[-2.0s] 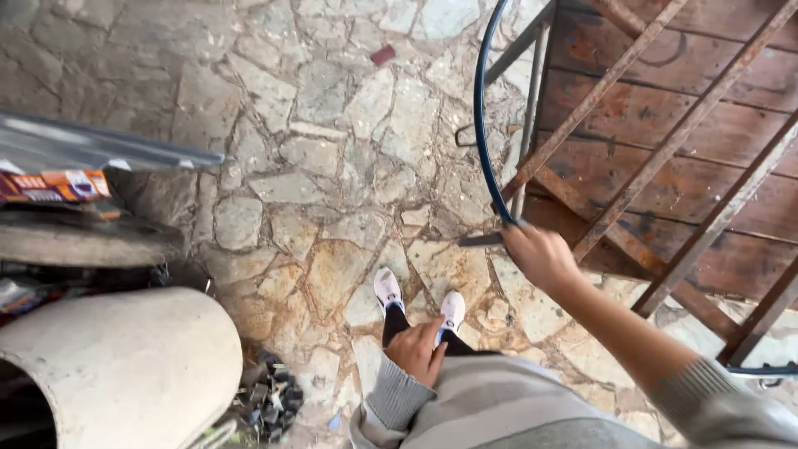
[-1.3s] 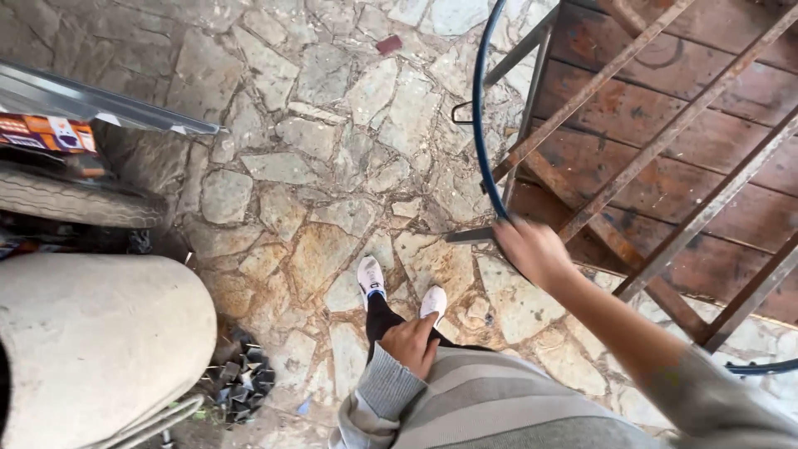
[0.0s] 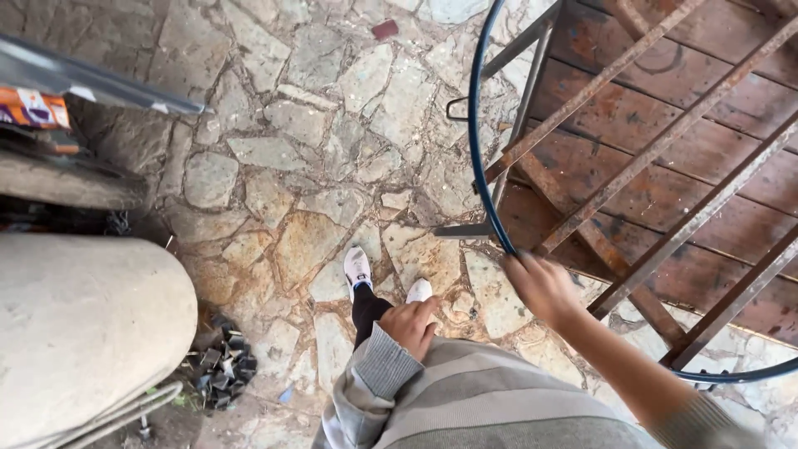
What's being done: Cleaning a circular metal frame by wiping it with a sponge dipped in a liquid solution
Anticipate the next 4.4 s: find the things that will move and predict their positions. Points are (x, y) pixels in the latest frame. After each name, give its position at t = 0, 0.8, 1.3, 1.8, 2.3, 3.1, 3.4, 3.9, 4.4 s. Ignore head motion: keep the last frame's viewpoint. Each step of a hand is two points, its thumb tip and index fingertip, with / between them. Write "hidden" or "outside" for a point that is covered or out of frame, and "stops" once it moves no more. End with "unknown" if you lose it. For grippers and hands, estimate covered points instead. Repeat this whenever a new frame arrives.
black sanding sponge sheet: (517, 263) (526, 282) (498, 250) (494, 231) (486, 203) (487, 203) (471, 146) (478, 179) (490, 216)
left hand: (433, 321)/(436, 300) (439, 328)/(440, 302) (419, 319)/(420, 293) (392, 268)/(396, 244) (361, 243)/(365, 218) (361, 234)/(370, 215) (365, 235)/(375, 220) (404, 270)/(412, 246) (407, 300)/(406, 278)
right hand: (509, 267)/(504, 254) (520, 288)/(526, 290) (490, 239)/(499, 243) (486, 226)/(495, 236) (485, 203)/(480, 193) (477, 207)/(475, 191) (466, 163)/(466, 153) (472, 187)/(470, 173) (481, 207)/(480, 220)

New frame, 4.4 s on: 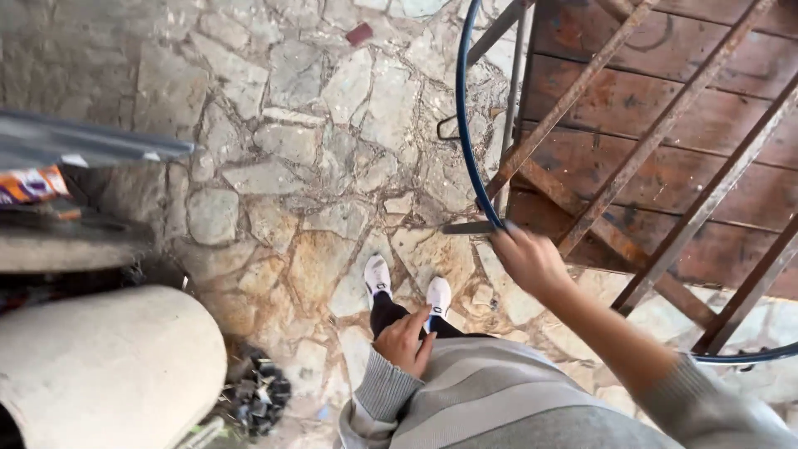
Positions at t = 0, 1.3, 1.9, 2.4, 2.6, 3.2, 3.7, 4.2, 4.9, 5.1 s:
black sanding sponge sheet: (503, 236) (507, 248) (506, 251) (541, 276) (498, 224) (548, 290) (574, 309) (601, 317) (604, 319) (607, 322)
left hand: (433, 329)/(428, 307) (450, 356)/(447, 340) (428, 389)/(416, 374) (437, 393)/(427, 374) (439, 393)/(428, 376) (526, 417)/(506, 394) (557, 433)/(537, 414) (559, 435)/(538, 415) outside/(551, 441) outside/(564, 447)
right hand: (492, 229)/(493, 240) (501, 234)/(494, 228) (498, 226)/(506, 238) (529, 268)/(543, 274) (492, 222)/(505, 226) (551, 298)/(548, 296) (574, 315)/(558, 304) (611, 338)/(591, 319) (610, 323)/(593, 318) (615, 325)/(595, 320)

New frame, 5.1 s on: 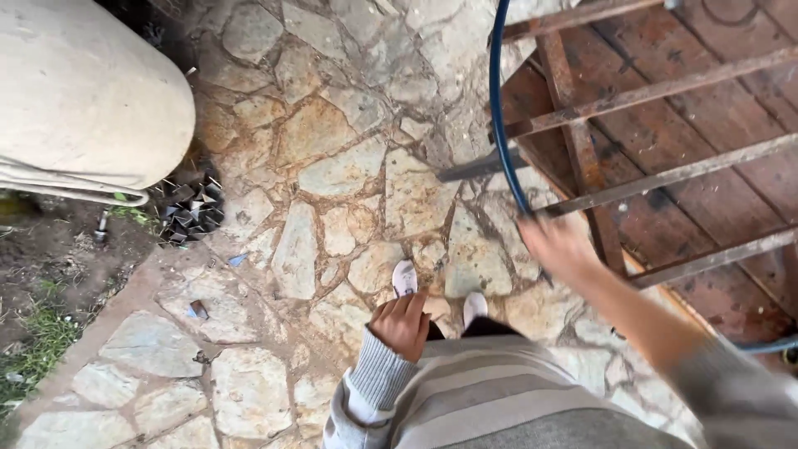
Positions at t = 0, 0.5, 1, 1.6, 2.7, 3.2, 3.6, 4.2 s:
black sanding sponge sheet: (530, 223) (548, 260) (625, 316) (617, 307) (508, 326) (370, 317) (348, 307) (326, 242)
dark grey-green rag: hidden hidden outside outside (716, 350) (550, 236) (532, 206) (491, 114)
left hand: (428, 310)/(425, 292) (521, 362)/(514, 337) (571, 391)/(562, 361) (599, 350)/(627, 316) (502, 337)/(497, 319) (364, 330)/(359, 314) (339, 318)/(339, 305) (318, 256)/(316, 244)
right hand: (535, 230)/(522, 216) (542, 262)/(541, 263) (629, 332)/(643, 319) outside (715, 413)/(753, 406) (548, 263)/(546, 269) (518, 235)/(518, 234) (468, 147)/(466, 125)

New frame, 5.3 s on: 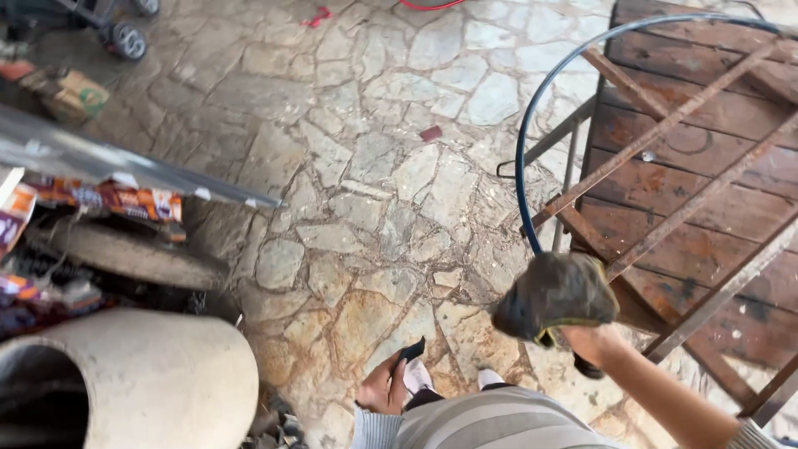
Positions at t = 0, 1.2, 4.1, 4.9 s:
black sanding sponge sheet: (410, 352) (416, 338) outside outside
dark grey-green rag: (557, 299) (530, 259) outside outside
left hand: (401, 363)/(400, 349) (404, 343)/(406, 333) outside outside
right hand: (560, 300)/(561, 311) (516, 258)/(514, 260) outside outside

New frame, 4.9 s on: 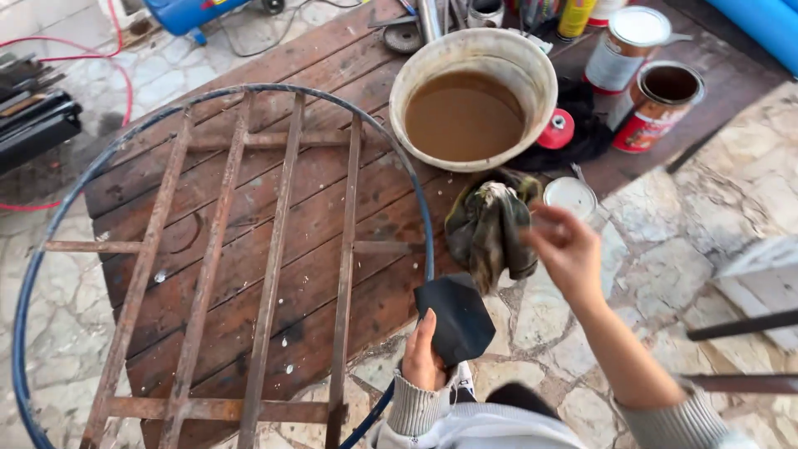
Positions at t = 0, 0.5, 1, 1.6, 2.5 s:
black sanding sponge sheet: (454, 318) (505, 229) (443, 126) (454, 71) (461, 89)
left hand: (422, 325)/(429, 313) (496, 241)/(498, 233) (506, 285)/(484, 286) (521, 242)/(483, 226) (508, 325)/(472, 330)
right hand: (521, 235)/(534, 211) (526, 210)/(515, 204) (457, 112)/(446, 116) (475, 68)/(458, 75) (471, 69)/(460, 65)

